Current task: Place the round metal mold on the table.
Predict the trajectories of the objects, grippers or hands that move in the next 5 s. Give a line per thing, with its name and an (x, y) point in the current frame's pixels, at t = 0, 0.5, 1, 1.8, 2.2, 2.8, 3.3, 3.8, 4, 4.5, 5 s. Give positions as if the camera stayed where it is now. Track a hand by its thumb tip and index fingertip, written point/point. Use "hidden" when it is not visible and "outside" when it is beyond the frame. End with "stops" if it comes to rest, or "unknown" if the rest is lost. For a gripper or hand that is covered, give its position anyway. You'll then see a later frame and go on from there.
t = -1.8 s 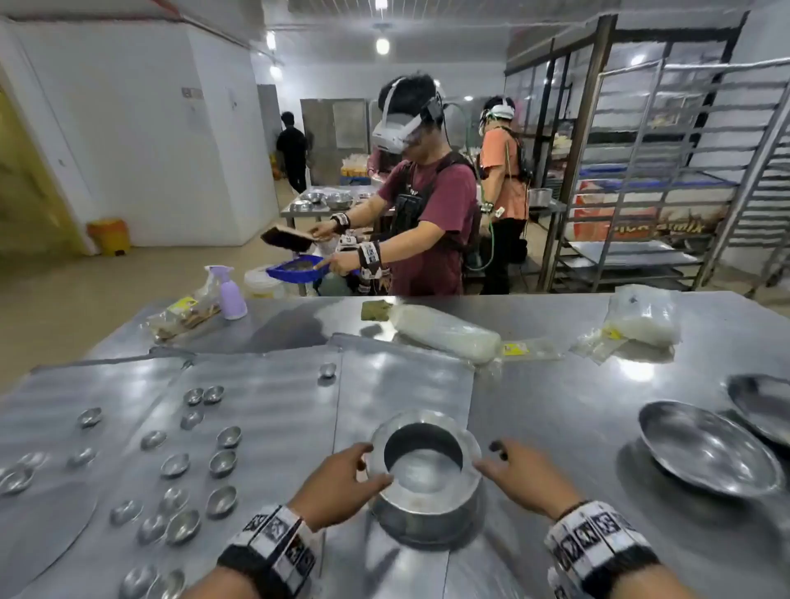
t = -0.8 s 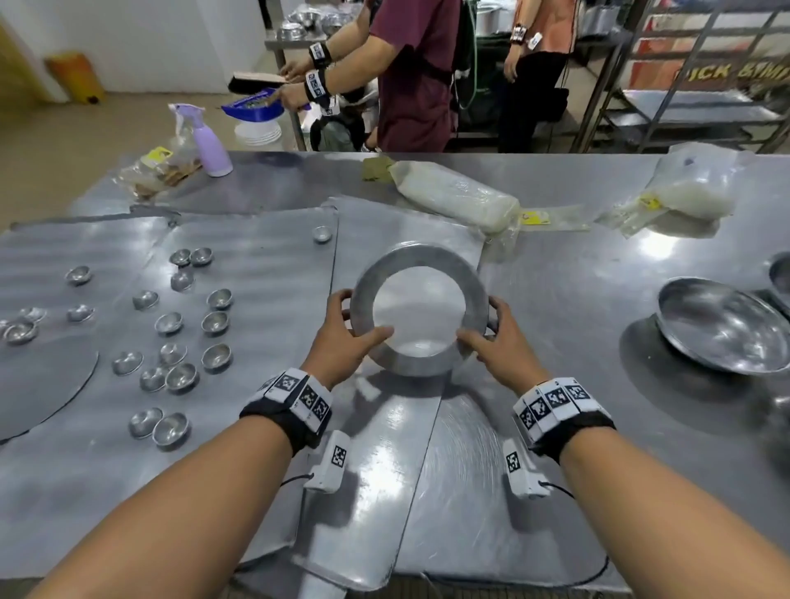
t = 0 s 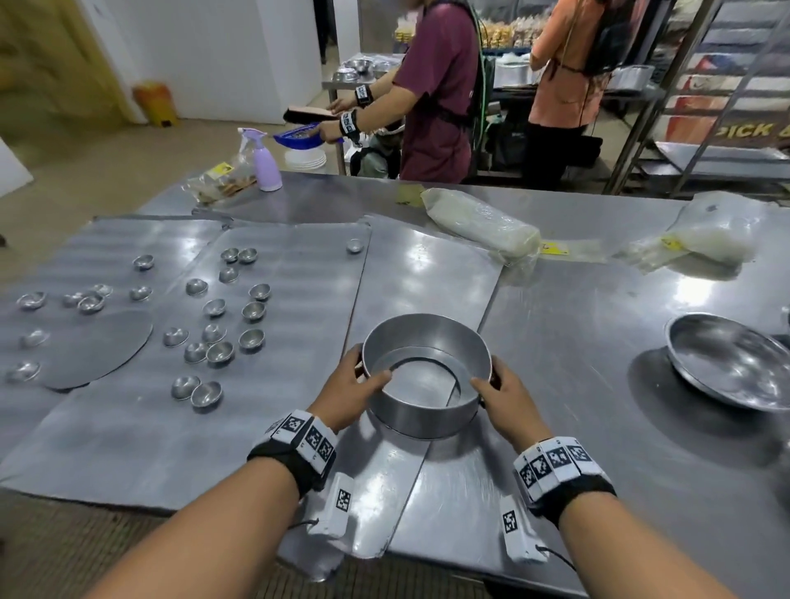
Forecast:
flat round metal base disc: (93, 348) (93, 348) (93, 348) (93, 348) (95, 346) (89, 329) (34, 296) (68, 330) (112, 319) (252, 298) (400, 332)
left hand: (392, 372)/(381, 347) (387, 389)/(378, 357) (293, 351)/(286, 346) (48, 364)/(29, 364) (52, 367)/(30, 370) (48, 365)/(35, 358) outside (12, 329)/(14, 317) (71, 319)/(72, 297) (224, 297)/(225, 264) (361, 315)/(362, 289)
right hand: (469, 375)/(468, 360) (466, 394)/(471, 370) (375, 327)/(384, 317) (113, 322)/(138, 312) (133, 326)/(152, 316) (132, 327)/(148, 326) (113, 287)/(104, 288) (99, 311)/(116, 289) (147, 307)/(164, 284) (290, 301)/(310, 276) (443, 332)/(457, 311)

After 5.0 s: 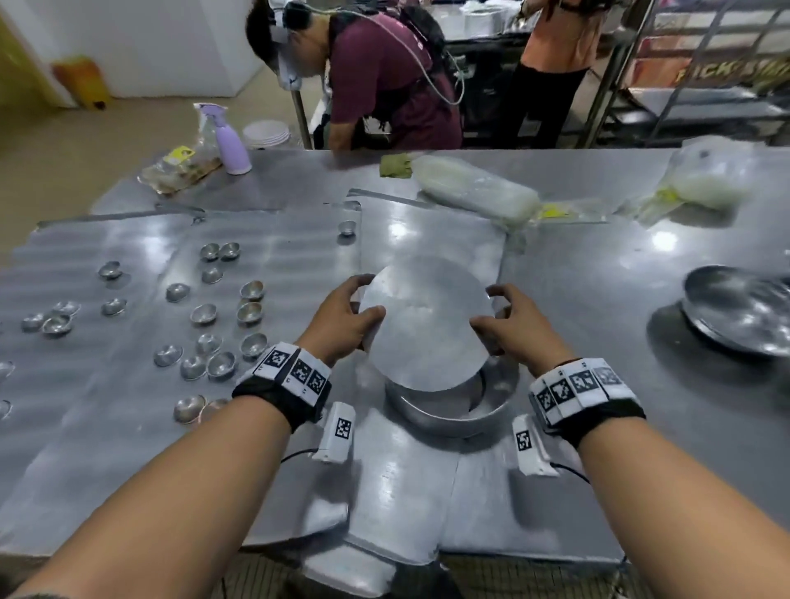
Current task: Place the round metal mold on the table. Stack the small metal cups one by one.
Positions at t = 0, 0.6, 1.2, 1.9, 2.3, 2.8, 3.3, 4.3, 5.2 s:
round metal mold ring: (454, 393) (445, 371) (436, 369) (521, 368) (527, 371) (542, 375) (569, 370) stops
flat round metal base disc: (427, 324) (445, 362) (442, 373) (536, 371) (545, 374) (545, 375) (548, 365) stops
small metal cup: (189, 409) (189, 409) (189, 409) (189, 409) (189, 409) (189, 409) (189, 409) (192, 402) (166, 404)
small metal cup: (214, 411) (214, 411) (214, 411) (214, 411) (214, 411) (214, 411) (214, 411) (227, 402) (257, 396)
left hand: (381, 309)/(377, 280) (416, 342)/(419, 315) (405, 345)/(386, 321) (501, 351)/(491, 326) (516, 354)/(503, 334) (465, 345)/(455, 339) (285, 363)/(280, 359) (190, 410)/(194, 390) (159, 410)/(173, 392)
right hand: (471, 318)/(482, 292) (503, 349)/(504, 326) (505, 346)/(500, 330) (614, 358)/(614, 346) (624, 365)/(624, 352) (566, 317)/(564, 309) (354, 335)/(354, 327) (214, 421)/(224, 389) (246, 411)/(254, 381)

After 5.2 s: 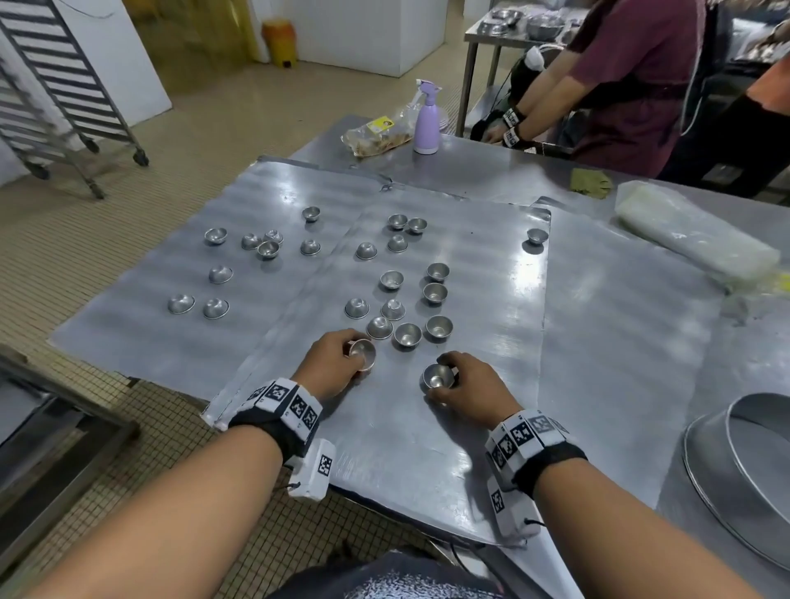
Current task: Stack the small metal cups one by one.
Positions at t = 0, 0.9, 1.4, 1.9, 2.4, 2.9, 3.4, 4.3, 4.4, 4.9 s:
small metal cup: (360, 354) (341, 340) (335, 338) (346, 338) (345, 341) (355, 333) (356, 333) (354, 344) (352, 344) (336, 329)
small metal cup: (437, 378) (361, 336) hidden hidden hidden hidden hidden hidden hidden hidden
small metal cup: (407, 335) hidden hidden (407, 341) (406, 346) (378, 327) hidden hidden hidden hidden
small metal cup: (438, 329) (438, 329) (438, 329) (438, 329) (438, 329) (438, 329) (433, 334) (424, 343) (419, 345) (354, 321)
left hand: (358, 358)/(370, 346) (338, 343)/(353, 336) (331, 341)/(340, 335) (341, 340)/(349, 338) (341, 344)/(350, 343) (350, 335)/(363, 333) (354, 336)/(360, 333) (351, 347)/(358, 345) (348, 346)/(356, 344) (329, 326)/(341, 330)
right hand: (430, 389)/(437, 362) (344, 346)/(356, 315) (350, 342)/(365, 316) (397, 349)/(402, 353) (394, 355)/(405, 332) (358, 338)/(373, 312) (384, 337)/(396, 315) (413, 353)/(421, 337) (409, 355)/(416, 341) (334, 330)/(349, 305)

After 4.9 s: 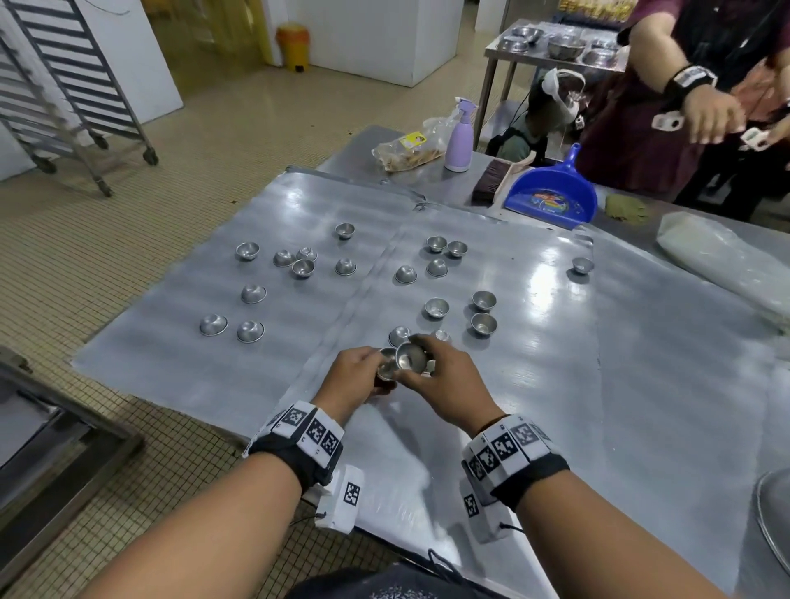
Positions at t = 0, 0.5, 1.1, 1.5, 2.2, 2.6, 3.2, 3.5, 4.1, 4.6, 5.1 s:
small metal cup: (388, 364) (357, 357) (355, 362) (364, 354) (381, 359) (389, 352) (400, 343) (393, 345) (383, 343) (390, 350) (388, 354)
small metal cup: hidden hidden (419, 362) (423, 360) (434, 378) (437, 379) (420, 343) (404, 342) hidden hidden hidden
small metal cup: (442, 335) (442, 335) (442, 335) (442, 335) (442, 335) (442, 335) (441, 337) (441, 338) (440, 340) (437, 354) (439, 356)
left hand: (382, 361)/(395, 366) (357, 355)/(362, 359) (349, 363)/(357, 362) (359, 356)/(367, 355) (376, 363)/(384, 364) (382, 357)/(389, 361) (399, 336)/(405, 346) (394, 330)/(403, 343) (381, 345)/(387, 347) (386, 353)/(393, 355) (385, 356)/(393, 358)
right hand: (394, 370)/(406, 341) (369, 369)/(384, 338) (417, 373)/(422, 352) (416, 370)/(426, 343) (419, 386)/(430, 354) (427, 387)/(437, 363) (407, 352)/(423, 328) (392, 352)/(408, 325) (434, 350)/(439, 328) (439, 360)/(437, 352) (433, 365)/(436, 351)

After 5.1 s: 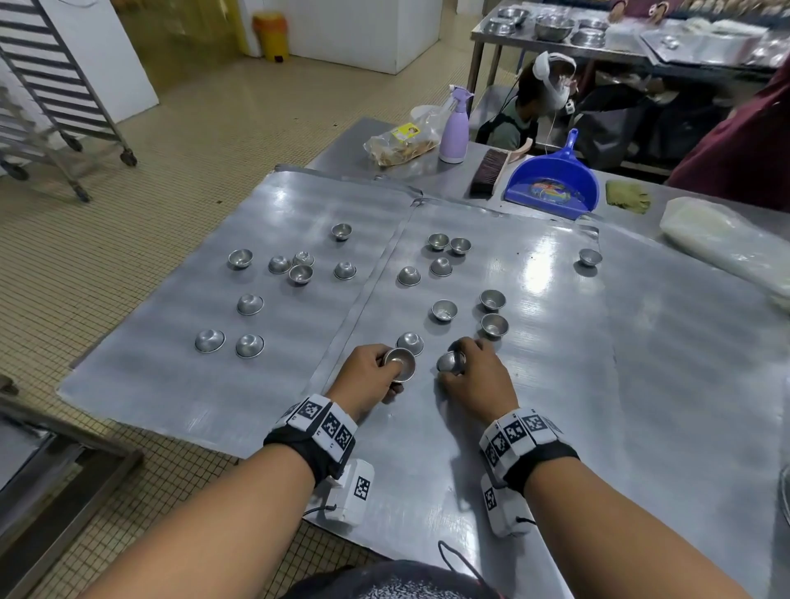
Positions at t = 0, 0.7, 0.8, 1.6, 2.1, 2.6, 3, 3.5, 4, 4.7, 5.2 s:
small metal cup: (399, 364) (401, 363) (400, 363) (389, 363) (356, 354) (348, 353) (362, 355) (376, 356) (378, 356) (390, 348) (399, 348)
small metal cup: (451, 362) (455, 377) (456, 378) (410, 352) hidden hidden hidden hidden hidden hidden hidden
small metal cup: (410, 342) (410, 342) (410, 342) (410, 342) (410, 342) (407, 343) (418, 354) (425, 360) (431, 360) (404, 341) hidden
left hand: (396, 366)/(404, 368) (395, 366)/(403, 366) (393, 367)/(402, 367) (389, 352)/(397, 360) (358, 356)/(360, 359) (347, 358)/(351, 356) (361, 359)/(365, 353) (374, 358)/(380, 356) (376, 362)/(382, 357) (389, 331)/(400, 342) (398, 350)/(400, 353)
right hand: (446, 372)/(448, 357) (444, 383)/(452, 361) (444, 384)/(451, 367) (394, 369)/(405, 342) (402, 346)/(415, 324) (412, 353)/(409, 338) (415, 362)/(416, 352) (420, 372)/(428, 348) (418, 374)/(430, 353) (391, 358)/(410, 327) (486, 335)/(490, 324)

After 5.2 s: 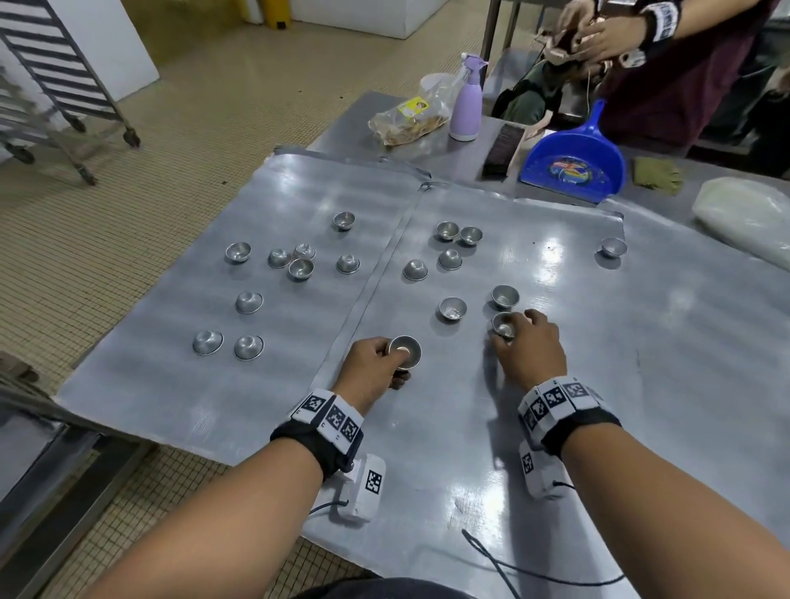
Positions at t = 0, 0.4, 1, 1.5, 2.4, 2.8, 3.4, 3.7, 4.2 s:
small metal cup: (404, 352) (409, 353) (406, 357) (402, 353) (388, 349) (408, 353) (426, 346) (424, 340) (421, 337)
small metal cup: (504, 326) (489, 335) (443, 357) (415, 349) hidden hidden hidden hidden hidden
small metal cup: (452, 310) (452, 310) (452, 310) (452, 310) (451, 321) (467, 356) (443, 344) (428, 336) hidden
left hand: (402, 354)/(405, 358) (409, 356)/(411, 359) (407, 359)/(411, 363) (401, 332)/(412, 348) (385, 352)/(388, 355) (404, 356)/(406, 363) (420, 328)/(433, 344) (417, 324)/(427, 340) (418, 340)/(421, 344)
right hand: (497, 337)/(502, 324) (482, 345)/(484, 344) (423, 367)/(444, 343) (402, 364)/(423, 328) (446, 328)/(451, 324) (461, 363)/(468, 351) (429, 353)/(448, 324) (435, 343)/(451, 318) (502, 305)/(502, 296)

